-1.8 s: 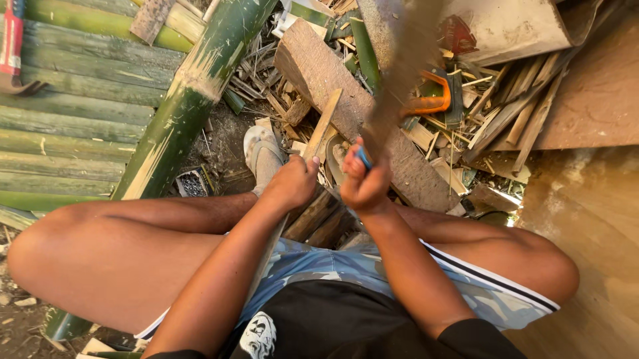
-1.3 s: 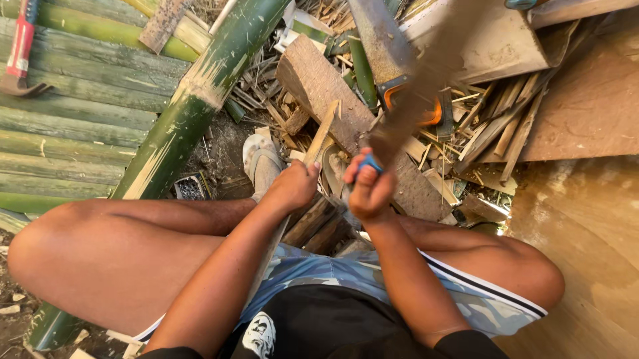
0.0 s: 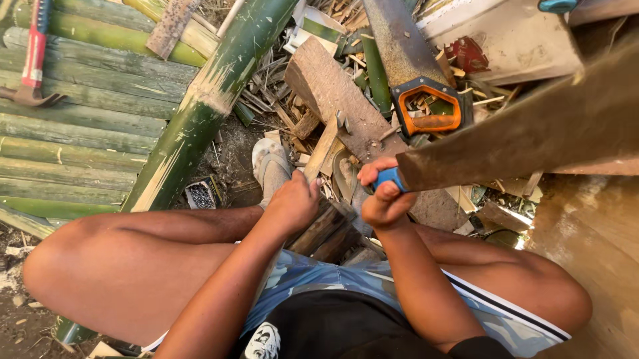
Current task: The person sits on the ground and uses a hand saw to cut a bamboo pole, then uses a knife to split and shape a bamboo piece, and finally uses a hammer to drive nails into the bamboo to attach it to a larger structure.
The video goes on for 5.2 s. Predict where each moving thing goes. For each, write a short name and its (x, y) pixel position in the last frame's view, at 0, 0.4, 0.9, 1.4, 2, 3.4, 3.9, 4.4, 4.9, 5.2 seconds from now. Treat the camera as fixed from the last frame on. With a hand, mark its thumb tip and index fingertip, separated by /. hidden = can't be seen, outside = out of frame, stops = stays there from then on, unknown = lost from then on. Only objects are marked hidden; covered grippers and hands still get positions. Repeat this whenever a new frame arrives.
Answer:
machete with blue handle: (509, 135) (406, 80) (342, 105) (353, 104) (357, 97) (443, 84) (423, 87) (344, 110) (343, 100) (477, 114)
tapered tan bamboo strip: (288, 214) (289, 219) (287, 223) (313, 227) (329, 226) (310, 232) (309, 231) (295, 229) (291, 225) (290, 233)
left hand: (318, 179)/(300, 182) (319, 188)/(300, 189) (313, 186)/(300, 185) (337, 159)/(328, 177) (342, 147)/(338, 167) (336, 158)/(323, 171) (333, 160)/(316, 167) (328, 171)/(308, 168) (325, 176)/(306, 169) (323, 177)/(305, 169)
right hand: (368, 173)/(364, 167) (358, 167)/(359, 158) (348, 163)/(354, 167) (351, 163)/(355, 163) (345, 163)/(353, 158) (363, 166)/(364, 157) (348, 164)/(350, 159) (350, 164)/(357, 163) (346, 157)/(353, 158) (363, 168)/(360, 159)

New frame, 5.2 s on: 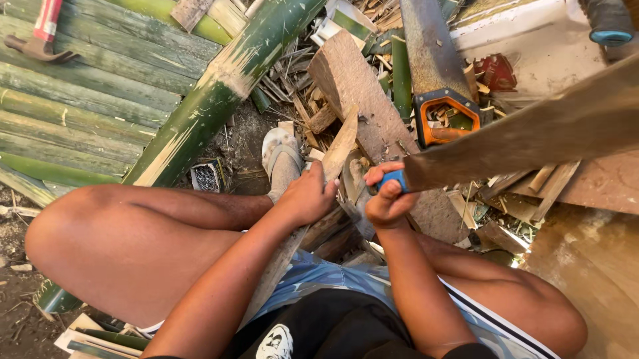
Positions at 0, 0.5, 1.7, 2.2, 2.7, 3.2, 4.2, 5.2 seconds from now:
machete with blue handle: (509, 140) (467, 107) (496, 118) (355, 111) (355, 110) (381, 97) (392, 82) (358, 108)
tapered tan bamboo strip: (295, 234) (294, 239) (299, 233) (298, 236) (299, 229) (296, 231) (249, 205) (37, 53)
left hand: (336, 181)/(318, 170) (337, 186)/(317, 168) (337, 192)/(318, 169) (337, 196)/(316, 167) (338, 195)/(317, 166) (335, 196)/(315, 168) (321, 191)/(297, 164) (76, 70)/outside
right hand: (380, 178)/(377, 167) (371, 172)/(369, 172) (374, 181)/(369, 174) (361, 175)/(368, 175) (359, 168)/(368, 171) (363, 170)/(365, 173) (382, 163)/(388, 164) (384, 154)/(397, 141)

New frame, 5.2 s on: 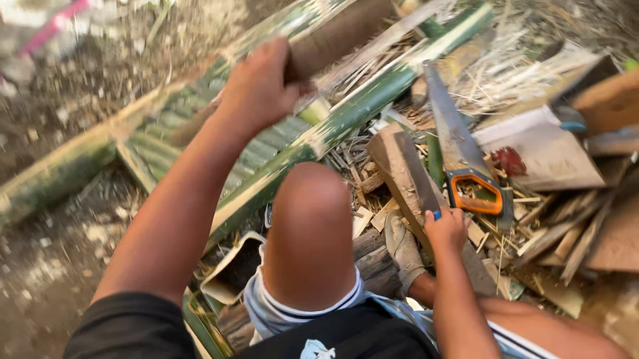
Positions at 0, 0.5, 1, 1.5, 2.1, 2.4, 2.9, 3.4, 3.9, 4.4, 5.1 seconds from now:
machete with blue handle: (416, 179) (461, 197) stops
tapered tan bamboo strip: (280, 75) (262, 150) (258, 150) (266, 146) (259, 152) stops
red-handled claw hammer: (276, 63) (276, 63) (276, 63) (276, 63) (276, 63) (276, 63) (276, 63) (276, 63) (216, 117) (282, 100) (335, 84)
left hand: (307, 85)/(284, 61) (226, 153)/(234, 159) (211, 155)/(184, 150) (211, 173)/(195, 166) (199, 189)/(187, 179) (236, 202)/(231, 194) (245, 242)/(247, 245) (268, 231)/(266, 228) (272, 226)/(272, 223) (258, 226)/(260, 225) (286, 88)/(283, 84)
right hand: (433, 218)/(446, 211) (349, 154)/(349, 142) (277, 128)/(270, 109) (284, 108)/(279, 92) (292, 112)/(287, 99) (287, 122)/(281, 106) (242, 168)/(235, 164) (218, 125)/(203, 103) (235, 126)/(231, 113) (279, 108)/(284, 109) (328, 89)/(334, 89)

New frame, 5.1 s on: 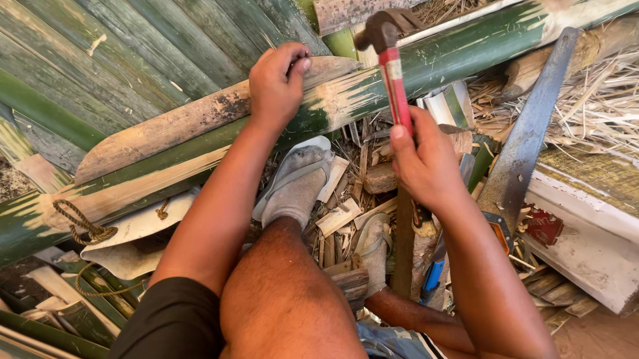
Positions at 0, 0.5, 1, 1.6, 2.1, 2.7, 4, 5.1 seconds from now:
tapered tan bamboo strip: (215, 112) (211, 111) (211, 110) (211, 109) (208, 107) (211, 109) (211, 113) (198, 114)
red-handled claw hammer: (398, 105) (381, 99) (376, 93) (375, 97) (362, 88) (371, 72) (415, 113) (406, 118)
small metal nail: (299, 62) (310, 65) (313, 71) (315, 69) (316, 63) (319, 61) (308, 74) (308, 74)
left hand: (305, 55)/(303, 46) (320, 69)/(316, 61) (320, 73)/(317, 68) (319, 73)/(314, 73) (318, 66)/(315, 63) (318, 68)/(315, 68) (304, 95)/(299, 64) (290, 100)/(283, 72)
right hand: (395, 128)/(396, 118) (382, 121)/(384, 111) (366, 124)/(370, 106) (369, 127)/(371, 111) (361, 119)/(365, 113) (364, 92)/(372, 96) (412, 130)/(403, 135) (396, 137)/(398, 137)

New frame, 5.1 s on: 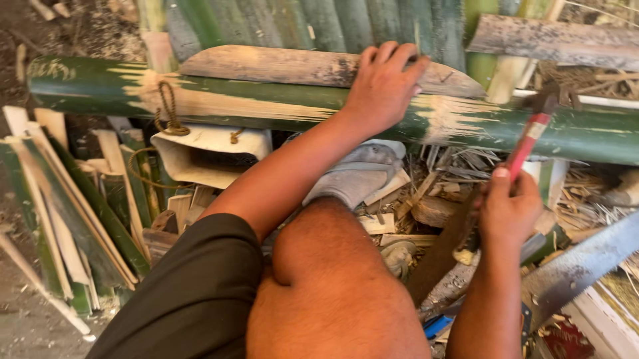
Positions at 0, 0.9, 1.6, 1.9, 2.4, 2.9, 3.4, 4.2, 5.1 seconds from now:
tapered tan bamboo strip: (329, 68) (315, 71) stops
red-handled claw hammer: (520, 155) (533, 114) (497, 118) (580, 106) (494, 118) (496, 116) (560, 104) (493, 118) (293, 152)
left hand: (415, 89)/(425, 58) (414, 86)/(426, 57) (417, 87)/(431, 57) (417, 88)/(429, 60) (419, 83)/(432, 53) (419, 82)/(431, 53) (418, 84)/(432, 54) (414, 83)/(428, 55) (245, 154)/(246, 146)
right hand: (502, 168)/(501, 170) (532, 144)/(527, 129) (496, 141)/(494, 138) (526, 140)/(521, 137) (498, 140)/(498, 142) (492, 142)/(493, 148) (511, 140)/(507, 140) (470, 149)/(482, 154) (311, 191)/(325, 181)

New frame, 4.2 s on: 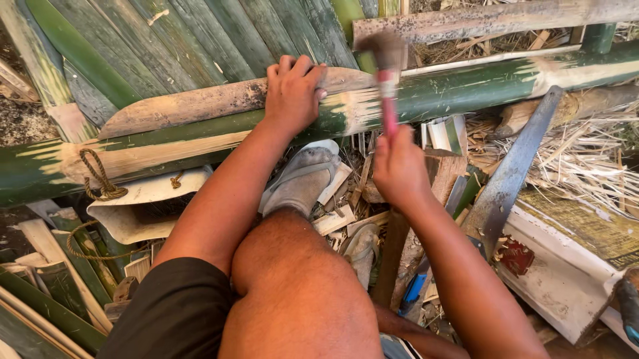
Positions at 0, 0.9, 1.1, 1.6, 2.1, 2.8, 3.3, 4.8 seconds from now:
red-handled claw hammer: (388, 110) (227, 179) (206, 166) (202, 162) (188, 148) (171, 133) (141, 132) (138, 102)
small metal nail: hidden hidden hidden (92, 161) (108, 133) stops
left hand: (321, 95)/(325, 70) (178, 197)/(177, 189) (169, 212)/(172, 207) (102, 163)/(96, 155) (113, 137)/(103, 130) (118, 134)/(109, 129) (118, 135)/(111, 129) (84, 134)/(82, 124)
right hand: (379, 138)/(389, 140) (254, 211)/(265, 198) (237, 199)/(254, 191) (224, 196)/(241, 197) (214, 191)/(231, 189) (191, 181)/(211, 185) (174, 182)/(199, 190) (166, 173)/(181, 182)

